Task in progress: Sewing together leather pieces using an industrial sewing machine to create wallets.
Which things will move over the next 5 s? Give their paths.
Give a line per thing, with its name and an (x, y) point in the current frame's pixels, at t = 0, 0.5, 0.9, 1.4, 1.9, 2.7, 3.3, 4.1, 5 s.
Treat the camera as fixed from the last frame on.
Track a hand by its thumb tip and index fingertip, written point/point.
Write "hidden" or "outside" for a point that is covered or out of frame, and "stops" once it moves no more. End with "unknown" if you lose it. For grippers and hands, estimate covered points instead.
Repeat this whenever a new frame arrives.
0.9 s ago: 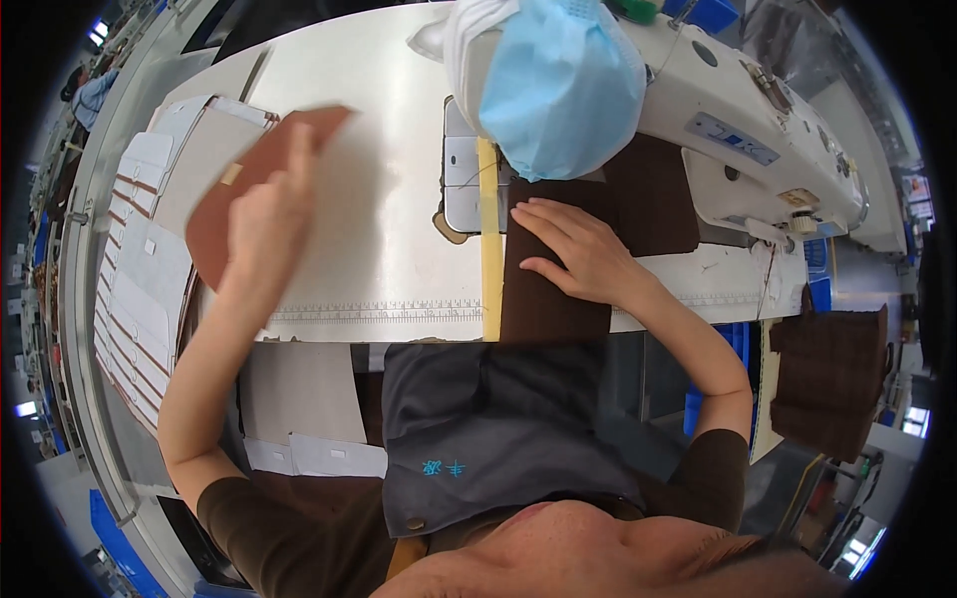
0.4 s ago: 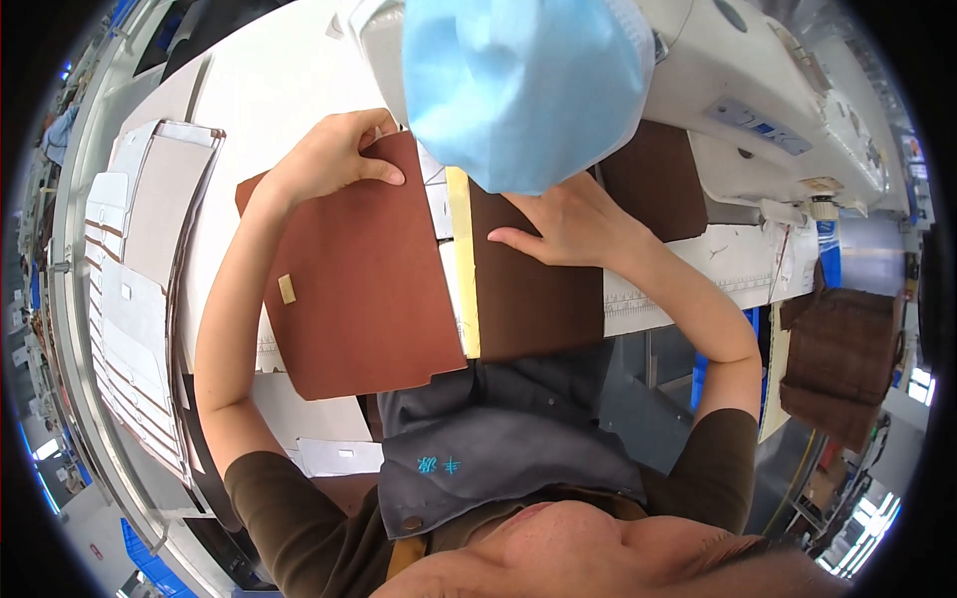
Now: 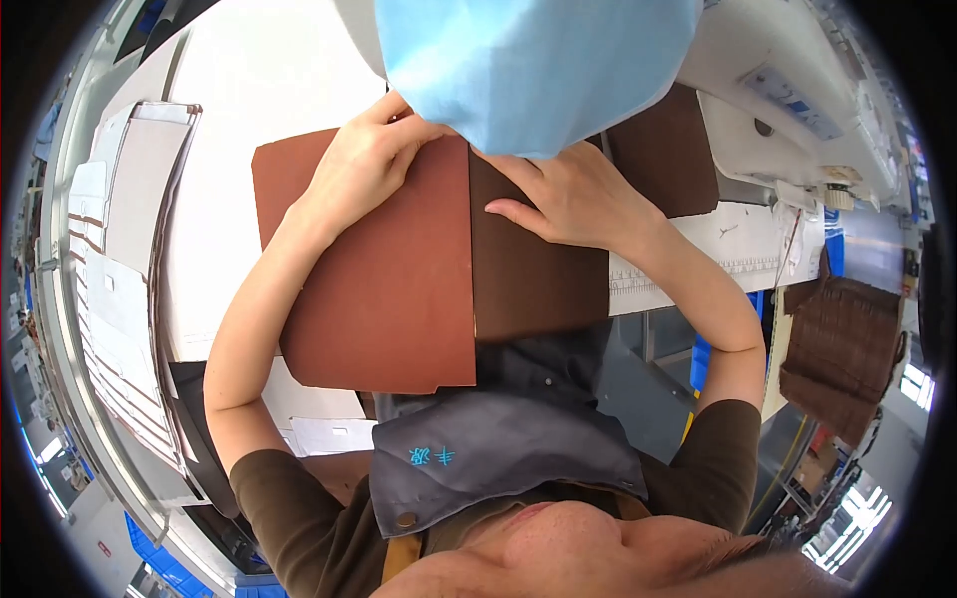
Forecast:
reddish-brown leather panel: (374, 266) (381, 257) (384, 258) (382, 234) (376, 257) (372, 255) (369, 185) (352, 114) (316, 63)
dark brown lining piece: (540, 254) (545, 252) (544, 255) (545, 218) (542, 230) (540, 223) (541, 186) (574, 156) hidden
left hand: (417, 137)/(444, 130) (401, 133)/(450, 123) (405, 133)/(449, 127) (453, 305)/(471, 259) (462, 354)/(468, 347) (465, 223)/(475, 183) (461, 201)/(468, 176) (430, 222)/(455, 204) (406, 130)/(426, 118)
right hand: (494, 209)/(483, 146) (495, 213)/(481, 148) (495, 214)/(481, 149) (499, 351)/(491, 309) (500, 345)/(496, 339) (499, 359)/(496, 350) (499, 300)/(494, 291) (489, 205)/(487, 199) (603, 133)/(611, 120)

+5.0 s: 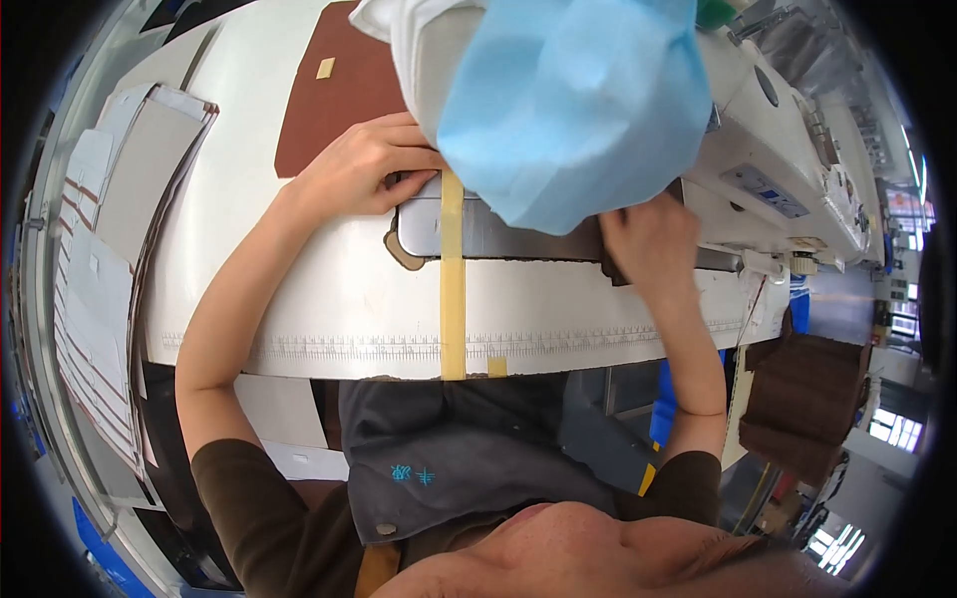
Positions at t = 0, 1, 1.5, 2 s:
reddish-brown leather panel: (347, 87) (322, 99) (291, 377) (248, 408)
dark brown lining piece: hidden outside (285, 273) (249, 458)
left hand: (418, 171)/(440, 162) (340, 20)/(311, 21) (261, 320)/(209, 293) (236, 461)/(234, 457)
right hand: (597, 198)/(606, 187) (621, 201)/(634, 185) (344, 376)/(338, 328) (426, 366)/(400, 342)

